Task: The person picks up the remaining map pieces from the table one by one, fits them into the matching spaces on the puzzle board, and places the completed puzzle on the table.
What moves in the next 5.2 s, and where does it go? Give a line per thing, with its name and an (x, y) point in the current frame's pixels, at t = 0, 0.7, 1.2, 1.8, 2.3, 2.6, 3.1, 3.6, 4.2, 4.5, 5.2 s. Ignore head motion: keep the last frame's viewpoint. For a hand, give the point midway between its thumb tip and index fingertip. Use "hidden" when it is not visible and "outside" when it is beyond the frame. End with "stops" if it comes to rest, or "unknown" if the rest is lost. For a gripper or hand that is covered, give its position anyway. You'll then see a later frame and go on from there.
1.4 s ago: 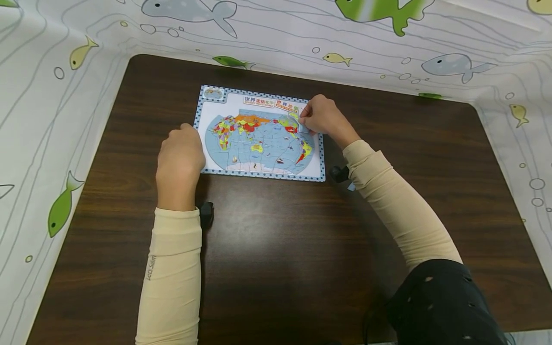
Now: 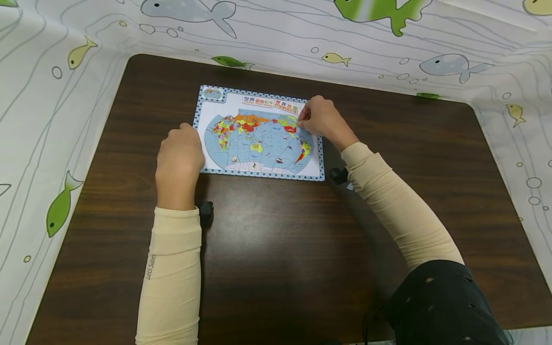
light blue map puzzle piece: (350, 187) (350, 187) (350, 187) (350, 187) (350, 187) (355, 184) (355, 184) (352, 182) (341, 171) (338, 167) (325, 156)
right hand: (297, 122) (308, 125) (324, 134) (338, 154) (349, 171) (354, 180) (354, 183) (354, 179) (346, 169) (342, 165) (329, 154)

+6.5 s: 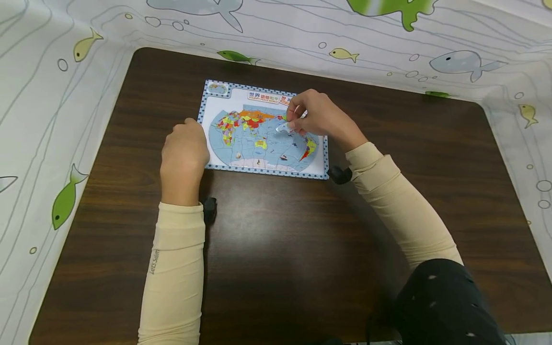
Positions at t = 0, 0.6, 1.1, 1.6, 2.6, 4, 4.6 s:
light blue map puzzle piece: (284, 127) (266, 119) (243, 107) (232, 104) (229, 108) stops
right hand: (287, 124) (267, 115) (244, 104) (233, 100) (231, 102) (250, 95) (279, 95)

